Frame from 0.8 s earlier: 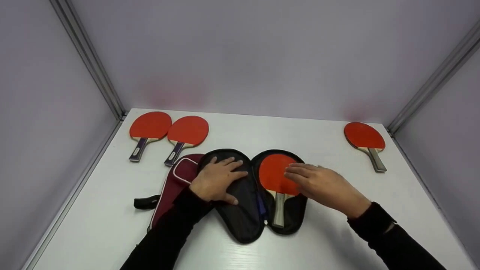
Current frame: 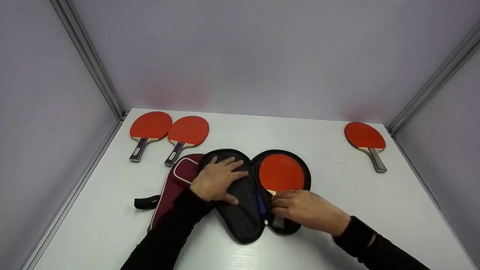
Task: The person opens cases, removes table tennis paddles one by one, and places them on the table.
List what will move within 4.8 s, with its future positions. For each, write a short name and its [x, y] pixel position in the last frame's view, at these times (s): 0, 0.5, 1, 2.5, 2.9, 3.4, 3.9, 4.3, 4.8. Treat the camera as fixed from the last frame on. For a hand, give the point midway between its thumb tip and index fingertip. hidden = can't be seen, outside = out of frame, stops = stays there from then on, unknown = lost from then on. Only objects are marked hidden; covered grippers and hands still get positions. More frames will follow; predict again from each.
red paddle with grey handle: [281, 181] [282, 180] [285, 174] [307, 143] [328, 142] [341, 146] [346, 155] [343, 162] [343, 163]
right hand: [278, 209] [280, 210] [285, 199] [329, 146] [350, 143] [364, 151] [363, 175] [360, 188] [348, 180]

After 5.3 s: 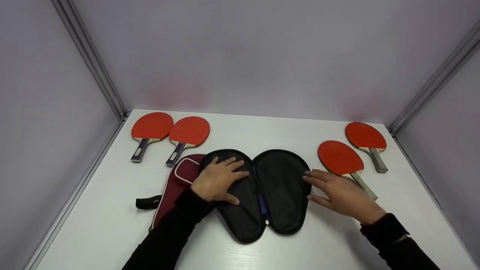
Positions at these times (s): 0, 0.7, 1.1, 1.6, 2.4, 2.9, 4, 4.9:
blue paddle case with black lining: [259, 193] [259, 193] [259, 192] [259, 193] [266, 192] [270, 191] [273, 189] [279, 171]
left hand: [244, 186] [242, 170] [214, 155] [219, 152] [247, 143] [258, 163] stops
right hand: [307, 187] [299, 201] [305, 196] [306, 196] [304, 197] [302, 197] [278, 216] [290, 186]

